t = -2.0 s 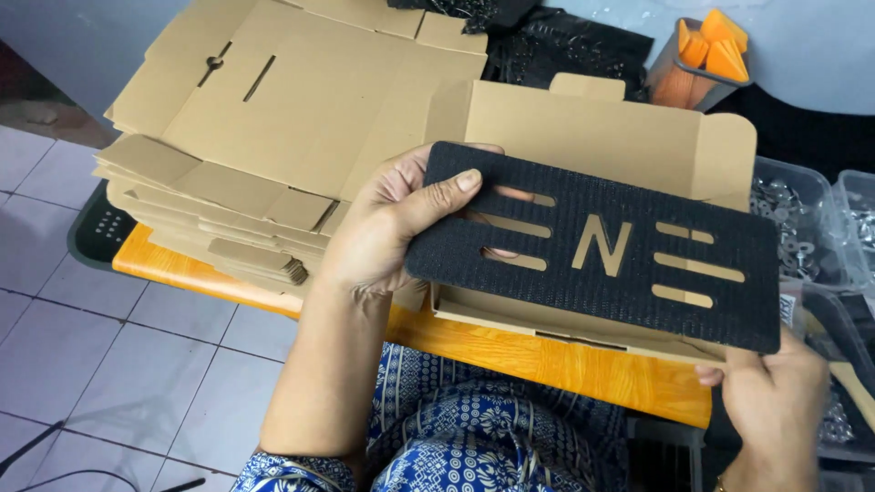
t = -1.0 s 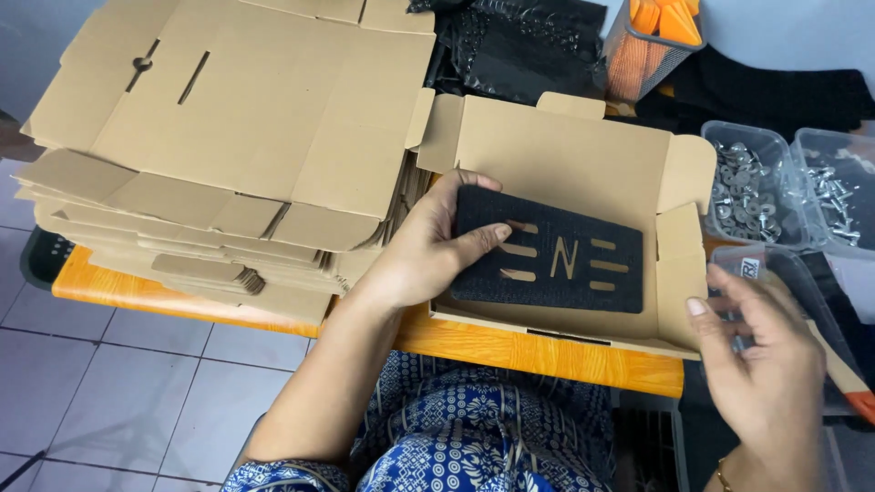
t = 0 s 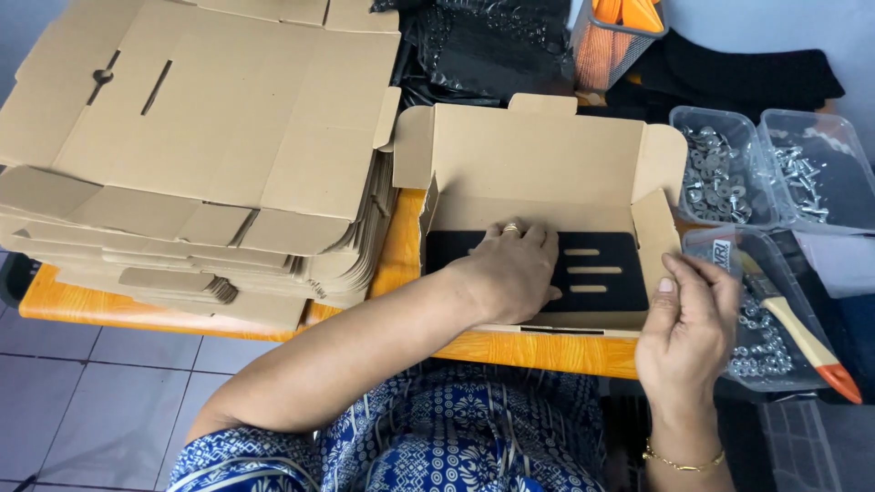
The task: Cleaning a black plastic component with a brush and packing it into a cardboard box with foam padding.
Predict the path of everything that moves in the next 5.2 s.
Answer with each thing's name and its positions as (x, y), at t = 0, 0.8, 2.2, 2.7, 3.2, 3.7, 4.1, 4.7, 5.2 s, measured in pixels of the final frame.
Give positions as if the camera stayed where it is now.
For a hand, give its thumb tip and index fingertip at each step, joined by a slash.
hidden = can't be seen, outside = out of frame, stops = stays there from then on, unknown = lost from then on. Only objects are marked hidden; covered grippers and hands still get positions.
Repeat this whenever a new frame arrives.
black slotted plastic plate with N cutout: (536, 271) (547, 250) stops
open brown cardboard box: (537, 219) (539, 216) (544, 215) (542, 216) (537, 219) (549, 232) (553, 213) (554, 186) (554, 185)
left hand: (563, 292)/(555, 234) (542, 401)/(559, 286) (507, 328)/(507, 293) (499, 329)/(517, 270) (500, 329)/(520, 271) (510, 316)/(504, 293) (525, 310)/(516, 272) (539, 312)/(522, 256) (558, 317)/(548, 241)
right hand: (670, 280)/(668, 256) (595, 334)/(630, 288) (564, 339)/(572, 256) (604, 160)/(598, 118) (602, 157)/(613, 141) (616, 194)/(641, 194) (622, 178)/(644, 155) (723, 133)/(739, 87) (744, 90)/(759, 80)

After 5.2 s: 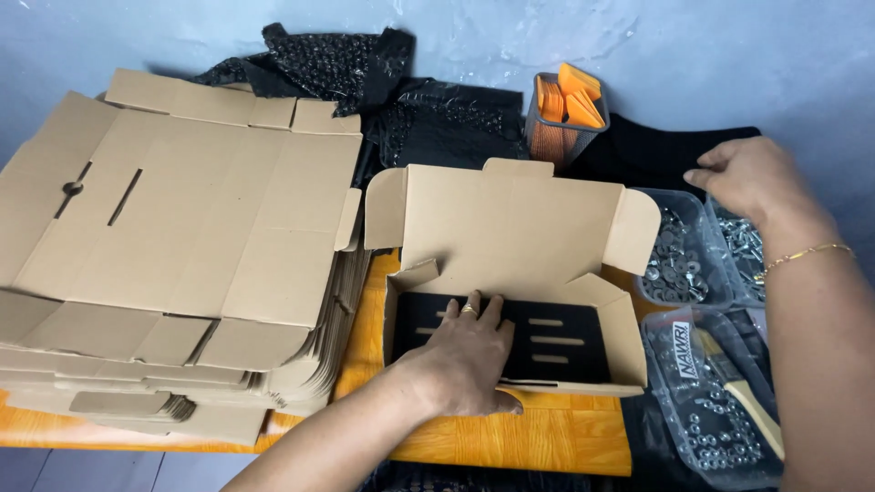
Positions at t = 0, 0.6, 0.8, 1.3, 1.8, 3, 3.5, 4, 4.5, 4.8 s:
black foam pad: (677, 148) (677, 148) (710, 142) (688, 111) (702, 111) (609, 261) (580, 285) (504, 334) (504, 343) (498, 344)
left hand: (519, 414)/(509, 329) (516, 405)/(508, 320) (515, 403)/(508, 320) (517, 408)/(511, 323) (553, 401)/(533, 296) (523, 288)/(520, 265) (470, 297)/(487, 267) (390, 338)/(406, 272) (389, 328)/(417, 283) (392, 322)/(425, 303)
right hand: (685, 175)/(699, 163) (609, 162)/(642, 138) (626, 162)/(641, 143) (703, 98)/(717, 119) (742, 86)/(747, 93) (540, 316)/(544, 306) (654, 289)/(679, 248) (605, 337)/(610, 304) (586, 330)/(591, 311) (567, 327)/(561, 284)

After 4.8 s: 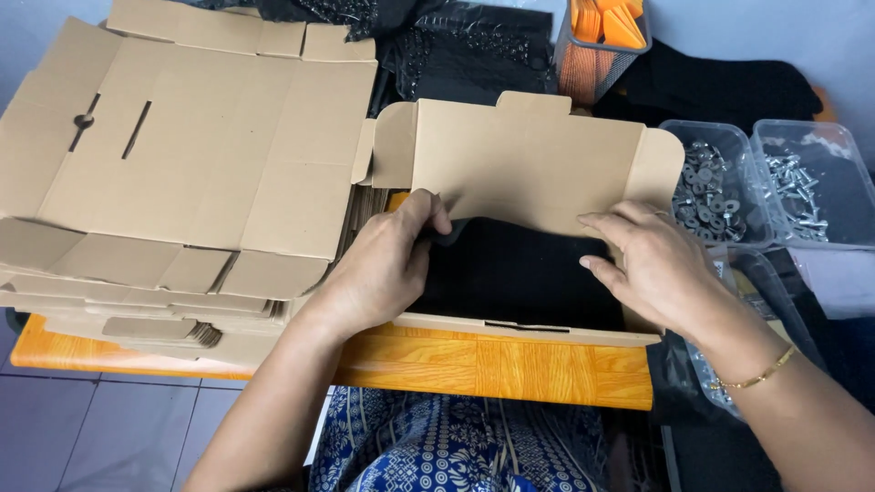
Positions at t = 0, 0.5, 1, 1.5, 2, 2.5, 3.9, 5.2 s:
black foam pad: (517, 273) (499, 268) (503, 276) (506, 279) (515, 274) (509, 279) (511, 289) (515, 291)
left hand: (408, 251)/(441, 230) (424, 257)/(437, 225) (430, 272)/(440, 243) (433, 283)/(444, 246) (426, 273)/(445, 242) (440, 265)/(449, 236) (432, 256)/(435, 263) (493, 329)/(477, 271)
right hand: (587, 263)/(583, 219) (581, 272)/(570, 242) (575, 280)/(568, 233) (577, 278)/(578, 245) (607, 258)/(609, 219) (593, 288)/(597, 248) (604, 299)/(590, 249) (595, 328)/(582, 249)

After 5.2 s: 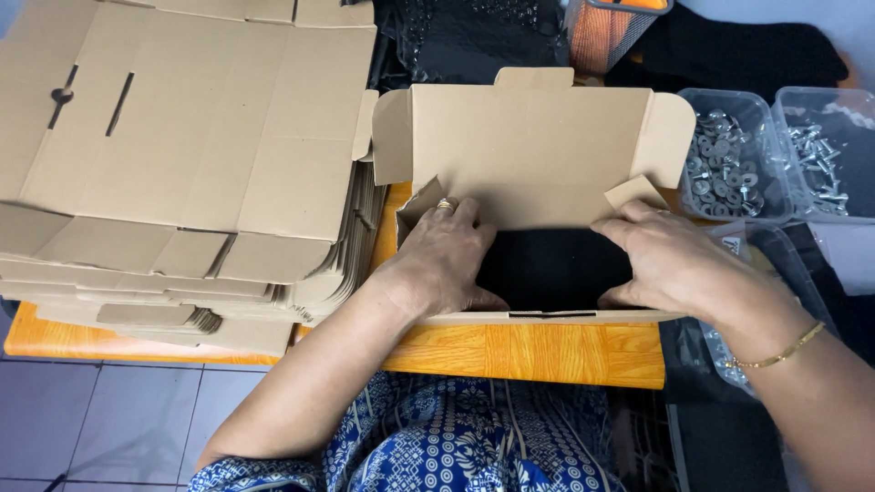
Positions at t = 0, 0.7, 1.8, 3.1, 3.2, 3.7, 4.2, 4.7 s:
paintbrush with cream and orange handle: (800, 315) (800, 315) (733, 252) (564, 252) (564, 255) (561, 251) (557, 246) (602, 224)
left hand: (502, 309)/(484, 250) (498, 315)/(492, 251) (524, 340)/(504, 277) (508, 338)/(496, 277) (510, 339)/(495, 281) (522, 283)/(490, 211) (508, 282)/(481, 272) (509, 294)/(478, 278)
right hand: (607, 307)/(593, 226) (692, 240)/(696, 217) (776, 280)/(753, 241) (640, 259)/(595, 265) (583, 262)/(579, 266) (526, 283)/(533, 293) (581, 241)/(562, 241) (626, 237)/(616, 245)

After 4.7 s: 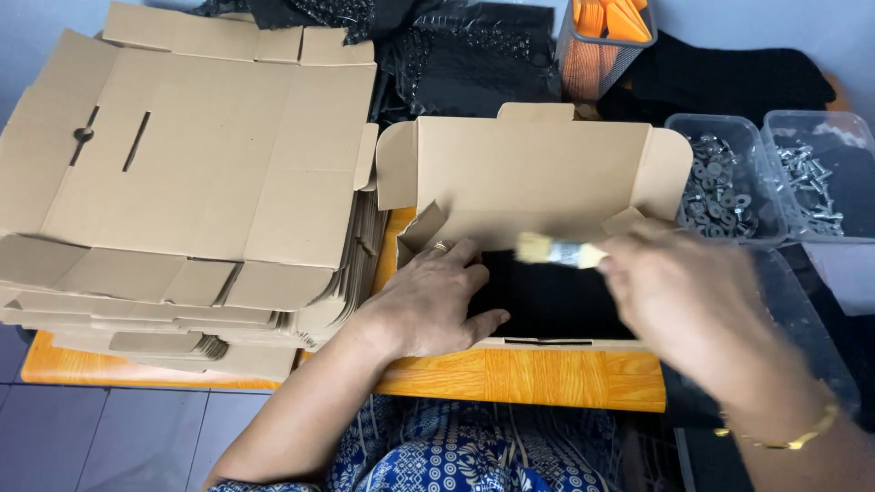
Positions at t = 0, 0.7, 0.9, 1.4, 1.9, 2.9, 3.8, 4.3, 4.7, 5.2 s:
paintbrush with cream and orange handle: (588, 256) (518, 290) (637, 283) (675, 286) (688, 287) (683, 274) (573, 297) (579, 290) (524, 285) (494, 294)
left hand: (509, 317)/(479, 301) (516, 333)/(483, 254) (520, 335)/(480, 277) (522, 328)/(471, 298) (519, 323)/(477, 289) (518, 321)/(481, 290) (520, 322)/(479, 293) (520, 321)/(480, 293) (521, 331)/(478, 214) (517, 327)/(470, 183)
right hand: (621, 260)/(613, 268) (538, 298)/(544, 303) (681, 295)/(689, 317) (704, 285)/(706, 315) (748, 300)/(718, 322) (737, 295)/(711, 303) (605, 305)/(602, 325) (606, 300)/(605, 316) (539, 297)/(538, 300) (525, 292)/(527, 317)

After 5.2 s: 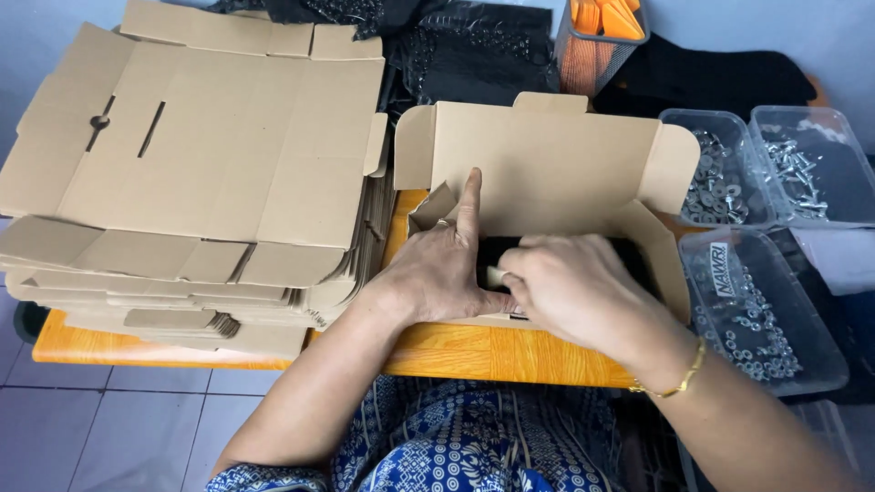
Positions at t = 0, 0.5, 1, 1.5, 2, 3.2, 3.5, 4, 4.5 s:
open brown cardboard box: (541, 219) (541, 219) (541, 219) (541, 219) (541, 219) (533, 220) (525, 214) (511, 177) (511, 173)
paintbrush with cream and orange handle: (498, 276) (644, 243) (643, 235) (604, 253) (610, 274) (735, 253) (814, 211) (794, 217) (814, 259)
left hand: (520, 306)/(474, 170) (525, 302)/(496, 261) (518, 303)/(491, 267) (559, 279)/(527, 267) (604, 333)/(552, 267) (561, 334)/(533, 279) (544, 329)/(530, 273) (522, 278)/(534, 265) (525, 295)/(536, 257)
right hand: (527, 273)/(529, 298) (669, 242)/(666, 262) (659, 239)/(665, 260) (638, 271)/(622, 257) (643, 285)/(627, 275) (779, 292)/(769, 252) (852, 253)/(846, 214) (825, 255)/(820, 220) (835, 301)/(844, 266)

